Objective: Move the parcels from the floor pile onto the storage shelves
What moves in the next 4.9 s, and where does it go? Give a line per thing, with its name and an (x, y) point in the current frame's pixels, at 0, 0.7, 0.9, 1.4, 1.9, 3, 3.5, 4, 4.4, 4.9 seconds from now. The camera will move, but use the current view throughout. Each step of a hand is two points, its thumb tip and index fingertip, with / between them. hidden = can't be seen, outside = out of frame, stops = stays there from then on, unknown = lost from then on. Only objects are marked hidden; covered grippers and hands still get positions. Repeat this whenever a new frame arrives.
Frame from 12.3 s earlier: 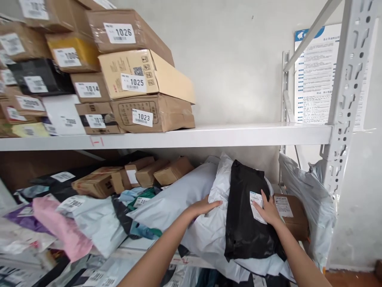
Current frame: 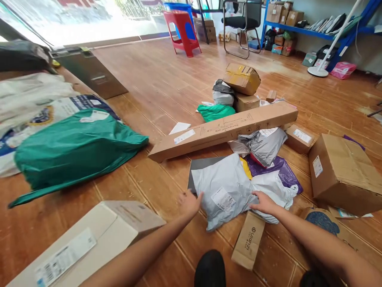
light grey-blue mailer bag: (223, 190) (222, 190) (218, 191) (203, 194) stops
white plastic mailer bag: (273, 191) (268, 196) (268, 197) (272, 189) (270, 236) (260, 228) (259, 228) (263, 225) (259, 212) (249, 202)
left hand: (205, 194)/(200, 189) (207, 185)/(201, 187) unknown
right hand: (250, 206)/(250, 195) (271, 191)/(276, 175) (274, 189)/(273, 185) (283, 198)/(280, 202) (272, 276)/(273, 264) (276, 195)/(272, 189) (274, 217)/(270, 200) (261, 203)/(262, 198) (269, 182)/(261, 190) (269, 187)/(273, 183)

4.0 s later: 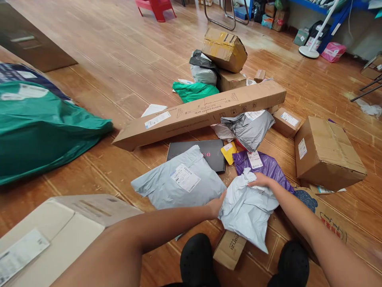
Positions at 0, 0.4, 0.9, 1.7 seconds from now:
white plastic mailer bag: (248, 207) (242, 196) (233, 187) (229, 188)
left hand: (220, 217)/(227, 197) (221, 181)/(220, 181) (204, 174)/(200, 168) (201, 205)/(216, 188)
right hand: (246, 187)/(248, 182) (253, 167)/(245, 175) (255, 172)/(258, 168) (247, 177)/(252, 169)

